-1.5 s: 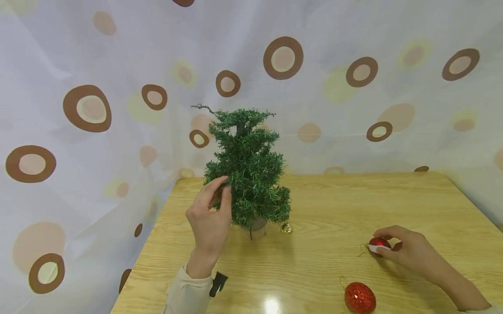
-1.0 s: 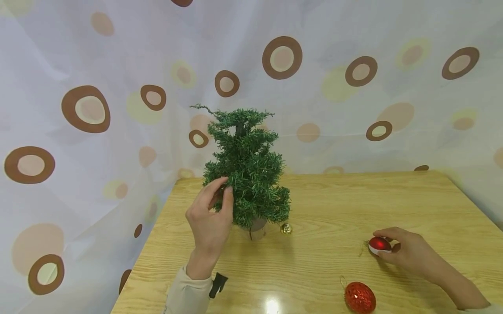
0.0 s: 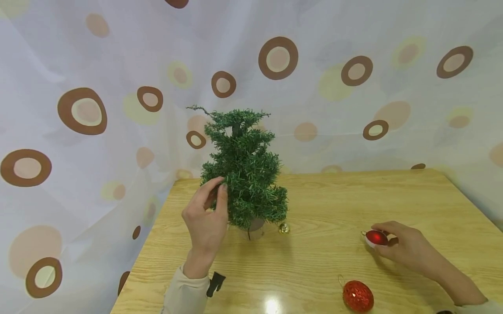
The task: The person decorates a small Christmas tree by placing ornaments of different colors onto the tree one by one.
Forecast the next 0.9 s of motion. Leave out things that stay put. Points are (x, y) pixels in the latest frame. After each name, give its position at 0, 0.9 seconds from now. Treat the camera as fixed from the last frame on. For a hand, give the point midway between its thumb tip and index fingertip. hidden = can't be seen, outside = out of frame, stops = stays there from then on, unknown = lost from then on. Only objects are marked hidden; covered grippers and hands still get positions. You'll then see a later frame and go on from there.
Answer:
red and white striped ball ornament: (376, 238) (358, 213)
right hand: (372, 236) (356, 210)

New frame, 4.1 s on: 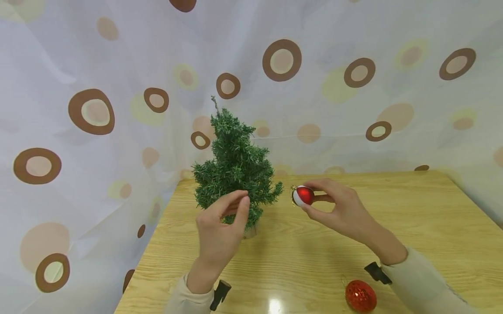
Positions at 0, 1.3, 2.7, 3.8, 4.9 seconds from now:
red and white striped ball ornament: (303, 196) (294, 201) (288, 216) (275, 201) (276, 200)
left hand: (254, 195) (288, 194) (290, 194) (274, 188) (277, 187)
right hand: (306, 196) (298, 202) (287, 201) (271, 181) (273, 177)

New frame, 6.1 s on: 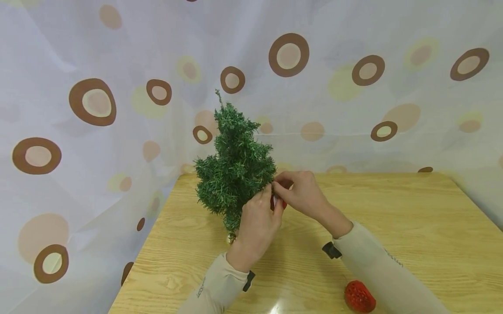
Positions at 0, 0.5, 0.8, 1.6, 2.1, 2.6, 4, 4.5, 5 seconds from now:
left hand: (281, 189) (277, 188) (247, 178) (236, 179) (237, 181) (243, 184) (255, 183) stops
right hand: (277, 184) (278, 184) (279, 184) (286, 187) (293, 188) (295, 188) (315, 207) (332, 243) (342, 269)

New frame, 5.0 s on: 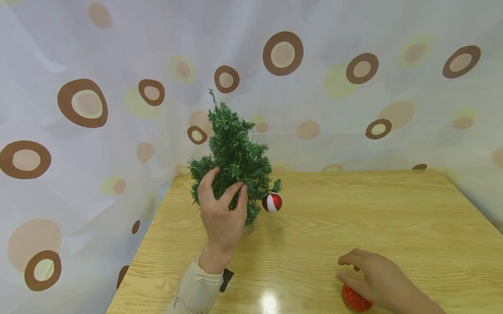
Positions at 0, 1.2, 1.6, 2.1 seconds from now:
red and white striped ball ornament: (272, 202) (272, 202) (272, 202) (265, 212)
shiny red faceted ball ornament: (356, 297) (353, 287) (351, 285) (347, 280)
left hand: (250, 184) (250, 184) (247, 186) (232, 191)
right hand: (339, 268) (344, 284) (342, 279) (338, 275)

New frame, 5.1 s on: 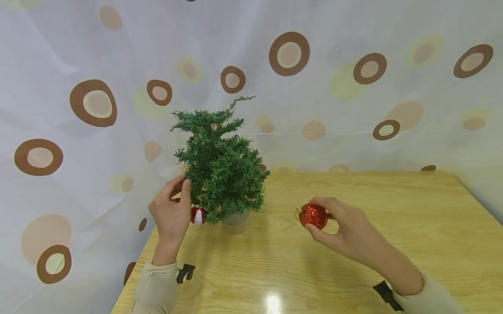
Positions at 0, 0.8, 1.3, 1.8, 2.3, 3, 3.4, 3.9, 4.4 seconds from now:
shiny red faceted ball ornament: (313, 216) (301, 200) (292, 199) (288, 200) (287, 204) (276, 218) (275, 216) (268, 210) (265, 187)
left hand: (196, 177) (207, 177) (273, 197) (277, 199) (270, 190) (278, 195) (278, 195) (267, 189) (256, 168)
right hand: (312, 214) (300, 199) (292, 197) (288, 199) (288, 202) (277, 205) (278, 199) (273, 192) (265, 168)

